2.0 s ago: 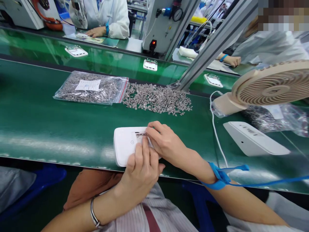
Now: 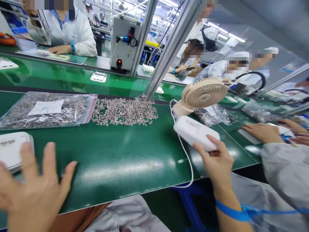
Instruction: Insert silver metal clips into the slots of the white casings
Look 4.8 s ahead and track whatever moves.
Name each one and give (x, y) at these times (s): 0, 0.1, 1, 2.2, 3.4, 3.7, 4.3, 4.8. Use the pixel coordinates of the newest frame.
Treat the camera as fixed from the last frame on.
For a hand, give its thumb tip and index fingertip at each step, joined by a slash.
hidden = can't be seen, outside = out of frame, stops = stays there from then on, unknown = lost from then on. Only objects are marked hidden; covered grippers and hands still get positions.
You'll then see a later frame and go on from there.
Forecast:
white plastic casing: (196, 133) (168, 141) (134, 152) (118, 150) stops
right hand: (193, 143)/(202, 135) (174, 155)/(179, 142) (146, 121)/(143, 123) (138, 136)/(135, 139) (139, 157)/(137, 163) (138, 157)/(139, 163) (135, 140)/(132, 143) (134, 141)/(132, 144)

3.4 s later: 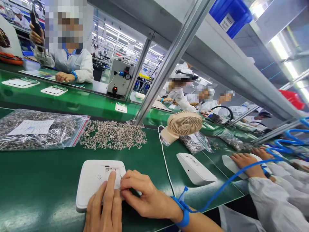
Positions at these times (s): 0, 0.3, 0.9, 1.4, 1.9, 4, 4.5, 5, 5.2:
white plastic casing: (196, 169) (196, 169) (196, 169) (196, 169) (196, 169) (190, 172) (113, 184) (105, 177) (102, 175)
left hand: (115, 196)/(117, 185) (116, 198)/(118, 188) (129, 200)/(121, 183) (129, 199)/(122, 176) (128, 198)/(121, 178) unknown
right hand: (125, 190)/(122, 198) (124, 190)/(124, 198) (122, 168)/(119, 172) (121, 169)/(119, 172) (126, 172)/(118, 173) (184, 178)/(192, 169) (149, 143)/(148, 140) (147, 140)/(144, 140) (145, 140)/(143, 140)

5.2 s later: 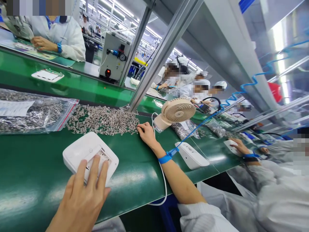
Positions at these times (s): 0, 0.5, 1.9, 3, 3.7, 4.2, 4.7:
white plastic casing: (90, 160) (83, 162) (80, 171) (82, 169) (81, 169) (20, 183) outside
left hand: (104, 184)/(107, 163) (92, 179)/(100, 164) (110, 182)/(106, 167) (112, 182)/(109, 164) (111, 183)/(108, 165) (66, 181)/(58, 172) (41, 184)/(33, 159)
right hand: (138, 127)/(135, 127) (140, 127)/(137, 128) (113, 149)/(111, 153) (111, 158)/(103, 158) (108, 154)/(109, 157) (160, 138)/(166, 137) (184, 157)/(193, 157)

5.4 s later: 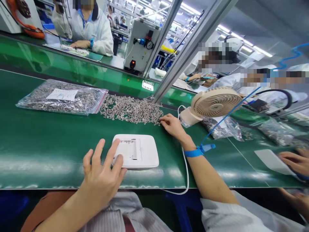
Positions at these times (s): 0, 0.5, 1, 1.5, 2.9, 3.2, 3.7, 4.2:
white plastic casing: (135, 151) (119, 150) (119, 143) (114, 143) (115, 142) stops
left hand: (124, 163)/(121, 158) (137, 171)/(134, 150) (139, 165)/(134, 149) (133, 165)/(136, 152) (139, 165)/(137, 151) stops
right hand: (162, 120)/(158, 120) (164, 124)/(161, 121) (164, 123)/(163, 121) (136, 156)/(137, 145) (137, 140)/(135, 143) (138, 140)/(135, 142) (140, 142)/(134, 143) (140, 147)/(133, 143)

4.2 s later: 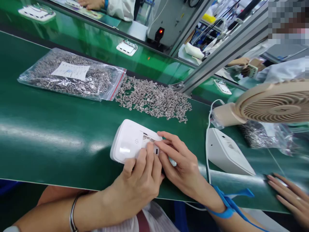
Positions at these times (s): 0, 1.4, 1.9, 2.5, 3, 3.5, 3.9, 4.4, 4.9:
white plastic casing: (135, 142) (37, 131) (17, 122) (17, 122) hidden hidden hidden hidden hidden
white plastic casing: (228, 152) (229, 151) (163, 169) (153, 167) (138, 154) (138, 152) stops
left hand: (158, 170)/(156, 152) (102, 133)/(90, 115) (148, 175)/(149, 162) (147, 193)/(148, 168) (163, 172)/(153, 155) (165, 172)/(155, 156) (166, 174)/(157, 154) (165, 171)/(159, 151) (159, 170)/(158, 151)
right hand: (163, 151)/(153, 144) (218, 151)/(238, 150) (172, 189)/(182, 156) (190, 108)/(191, 111) (180, 117)/(180, 117) (158, 141)/(155, 143) (159, 142)/(156, 146) (162, 144)/(156, 144) (161, 152)/(151, 146)

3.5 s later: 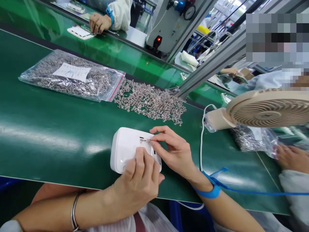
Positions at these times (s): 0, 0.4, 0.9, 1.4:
right hand: (154, 141)/(152, 144) (156, 142)/(153, 146) (158, 145)/(152, 144) (157, 152)/(148, 146)

